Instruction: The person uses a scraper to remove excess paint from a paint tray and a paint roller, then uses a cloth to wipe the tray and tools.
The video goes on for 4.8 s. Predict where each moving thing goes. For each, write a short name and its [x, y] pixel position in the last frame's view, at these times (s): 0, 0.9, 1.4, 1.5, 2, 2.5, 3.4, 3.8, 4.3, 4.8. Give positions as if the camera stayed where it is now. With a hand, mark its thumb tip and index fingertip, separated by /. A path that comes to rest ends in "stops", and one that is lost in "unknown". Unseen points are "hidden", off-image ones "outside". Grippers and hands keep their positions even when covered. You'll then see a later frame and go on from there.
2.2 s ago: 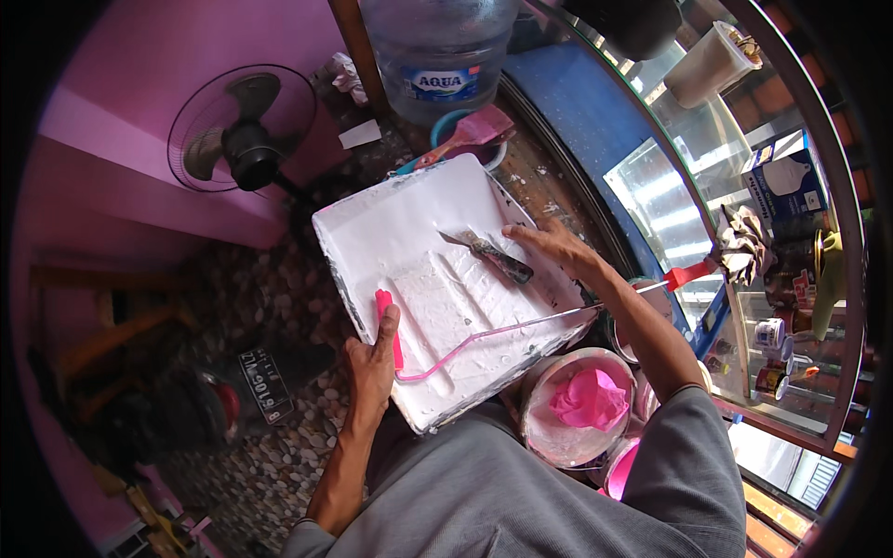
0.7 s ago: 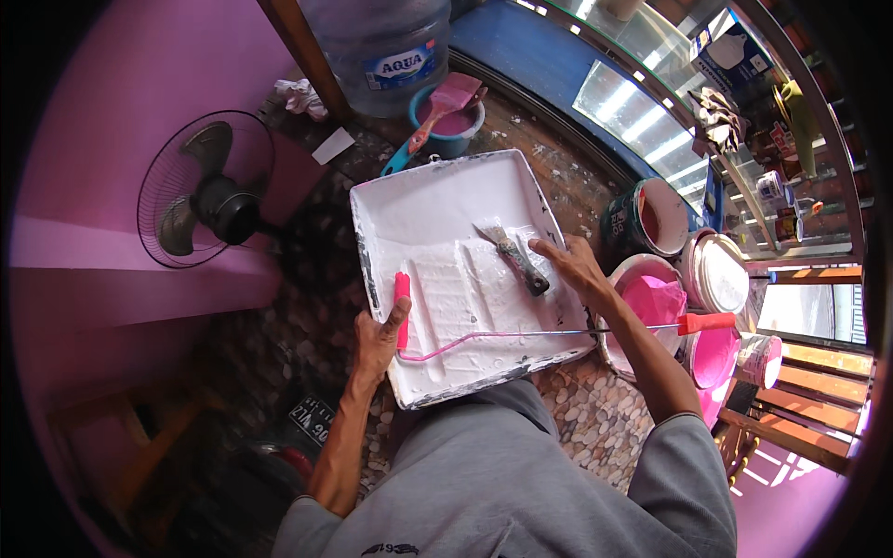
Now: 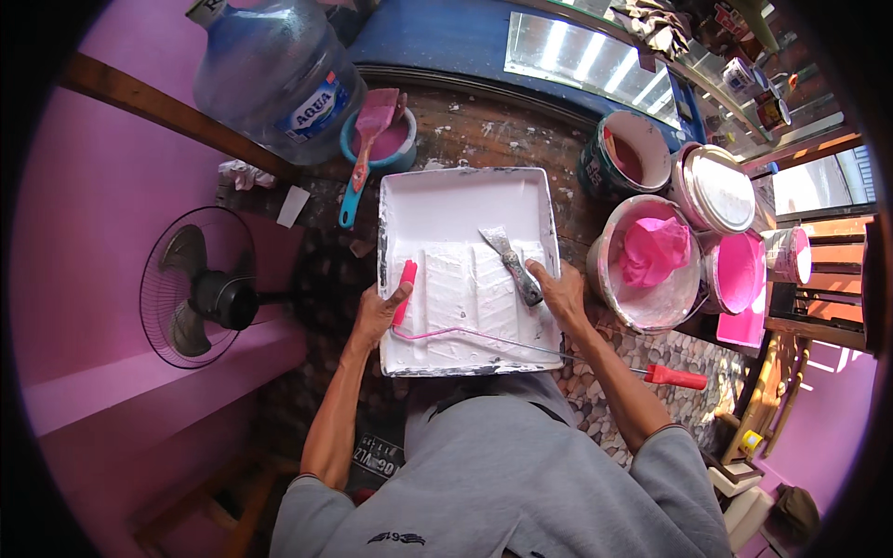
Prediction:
white paint tray: [467, 271] [489, 235] [492, 235] [491, 232] stops
pink paint roller with red handle: [513, 345] [516, 300] [516, 302] [517, 300] [510, 290] stops
metal scraper with dark handle: [511, 262] [532, 239] [531, 240] [531, 244] [533, 240] [531, 229] [486, 206] [485, 200] [529, 207] [518, 231]
left hand: [410, 284]/[406, 281] [448, 226]/[442, 237] [427, 236]/[440, 248] [427, 230]/[441, 245] [429, 225]/[442, 240] [396, 254]/[392, 251] [418, 252]/[414, 258] stops
right hand: [530, 264]/[541, 269] [556, 236]/[560, 253] [560, 240]/[563, 257] [559, 241]/[563, 256] [538, 256]/[561, 245] [534, 242]/[547, 238] [492, 227]/[498, 220] [496, 224]/[503, 216] [538, 232]/[545, 223] [522, 242]/[527, 240]

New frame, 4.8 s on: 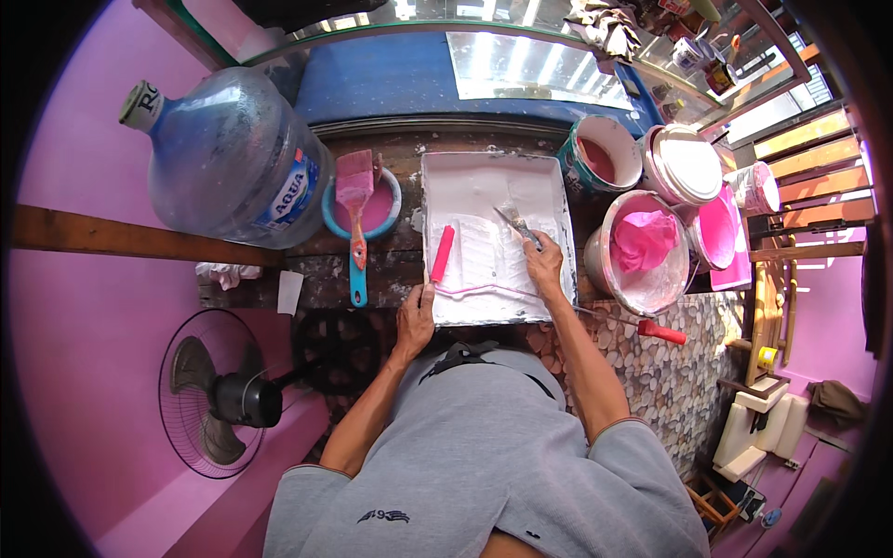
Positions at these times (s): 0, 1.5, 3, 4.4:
metal scraper with dark handle: [520, 227] [564, 231] [473, 209] [539, 242]
left hand: [430, 287]/[430, 291] [431, 285]/[431, 291] [433, 284]/[434, 290] [395, 342]/[393, 330]
right hand: [528, 240]/[530, 233] [563, 243]/[569, 233] [493, 228]/[493, 219] [556, 267]/[565, 258]

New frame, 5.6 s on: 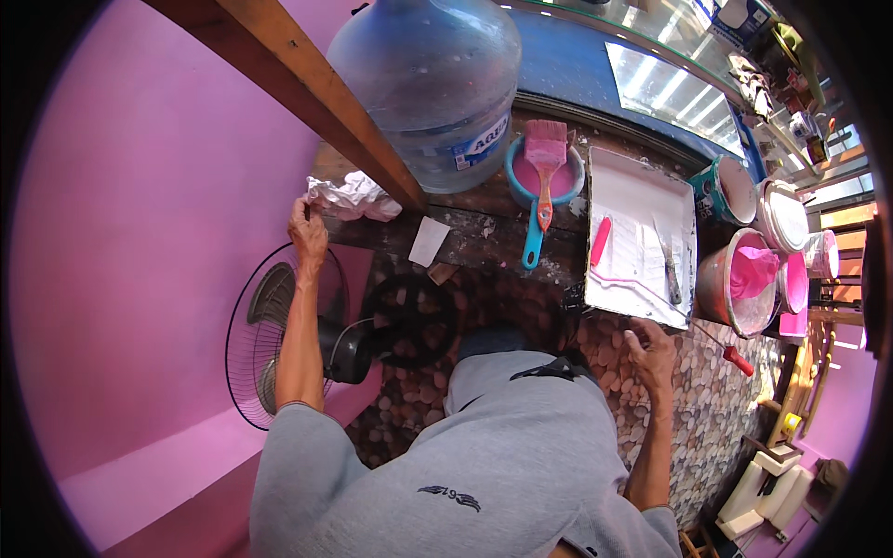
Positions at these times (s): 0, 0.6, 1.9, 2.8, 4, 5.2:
crumpled white cloth-like bag: [352, 197] [421, 314] [693, 291] [699, 290] [697, 269] [681, 260]
left hand: [316, 198]/[317, 204] [358, 298]/[360, 302] [695, 359]/[686, 287] [716, 300]/[704, 284] [702, 265]/[681, 280] [702, 276]/[697, 293]
right hand: [628, 335]/[633, 323] [449, 367]/[462, 264] [698, 311]/[692, 286] [696, 321]/[693, 291] [702, 274]/[697, 272] [677, 249]/[673, 246]

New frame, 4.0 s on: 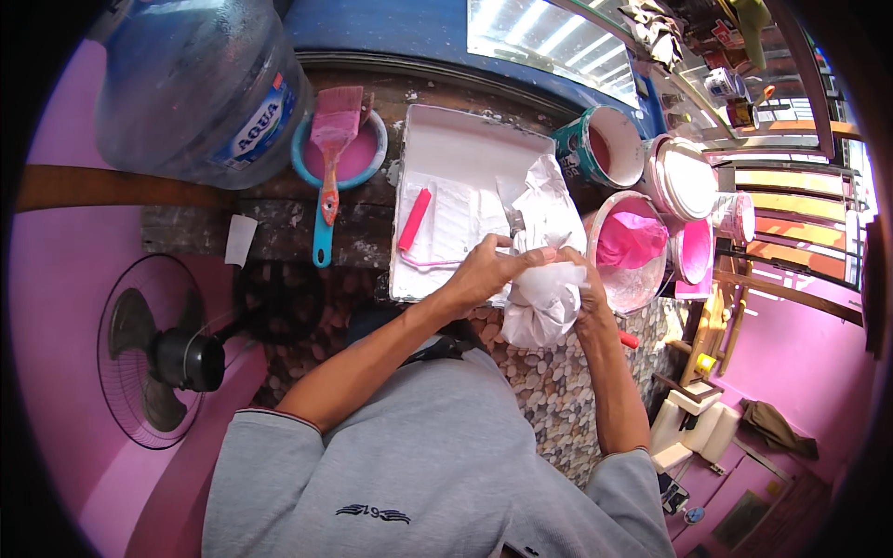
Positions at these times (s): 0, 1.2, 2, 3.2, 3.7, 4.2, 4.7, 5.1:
crumpled white cloth-like bag: [546, 251] [528, 238] [525, 236] [539, 227] [547, 207] [555, 202] stops
left hand: [543, 253]/[525, 263] [551, 260]/[549, 278] [556, 262]/[547, 256] [564, 255]/[559, 252] [566, 234]/[566, 240] [576, 232]/[561, 232] [570, 227]/[556, 221] [581, 213]/[559, 216]
right hand: [552, 257]/[546, 255] [521, 226]/[520, 220] [512, 222]/[519, 220] [526, 199]/[527, 199] [534, 170]/[531, 172] [526, 176]/[526, 169] [510, 173]/[519, 159] [516, 156]/[512, 152]

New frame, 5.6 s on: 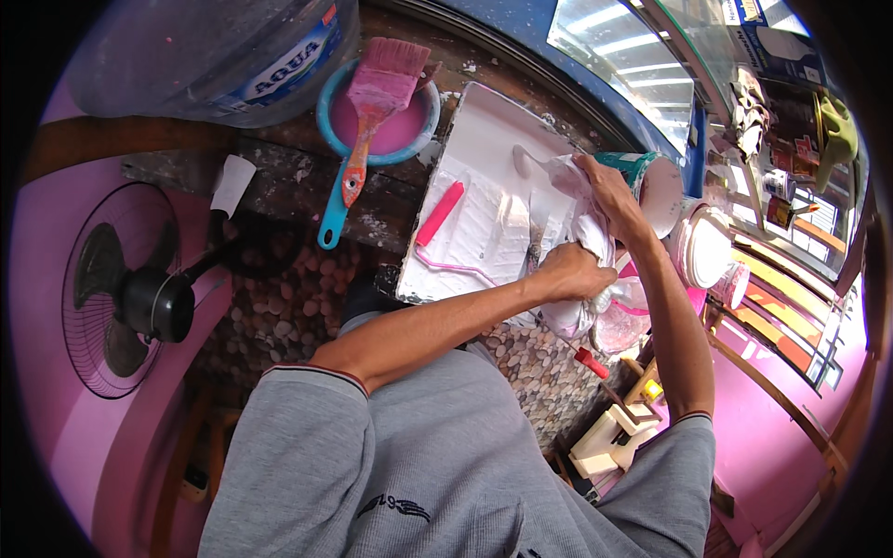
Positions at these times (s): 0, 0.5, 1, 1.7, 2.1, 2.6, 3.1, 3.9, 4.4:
crumpled white cloth-like bag: [589, 234] [585, 235] [580, 228] [581, 229] [579, 227] [574, 228] [570, 229] [561, 230] [555, 224]
left hand: [611, 271]/[582, 268] [612, 268]/[581, 258] [604, 262]/[573, 257] [600, 268]/[570, 256] [598, 265]/[566, 255] [605, 268]/[557, 258] [583, 275]/[556, 260] [572, 274]/[540, 261] [555, 267]/[524, 254]
right hand: [578, 161]/[573, 170] [562, 169]/[556, 175] [558, 163]/[559, 156] [555, 172]/[556, 158] [559, 169]/[553, 155] [556, 162]/[551, 163] [545, 177]/[552, 165] [551, 161]/[560, 156] [552, 156]/[557, 150]

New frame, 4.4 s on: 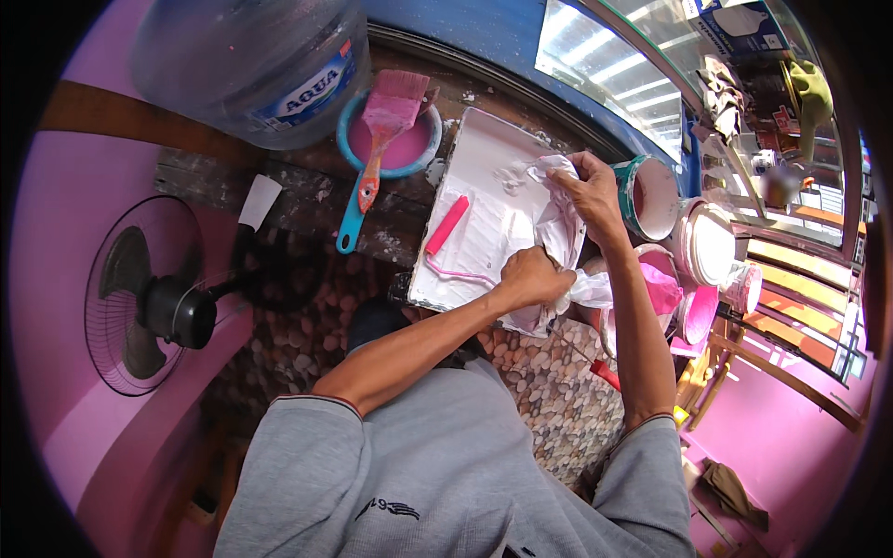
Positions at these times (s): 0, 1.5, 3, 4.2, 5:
crumpled white cloth-like bag: [560, 234] [596, 238] [150, 185] [213, 144] [200, 149]
left hand: [564, 275]/[536, 269] [579, 271]/[551, 261] [133, 207]/[154, 176] [202, 147]/[211, 147] [184, 161]/[187, 172]
right hand: [549, 171]/[555, 167] [640, 206]/[644, 196] [173, 202]/[170, 178] [534, 300]/[526, 298] [535, 290]/[548, 289]

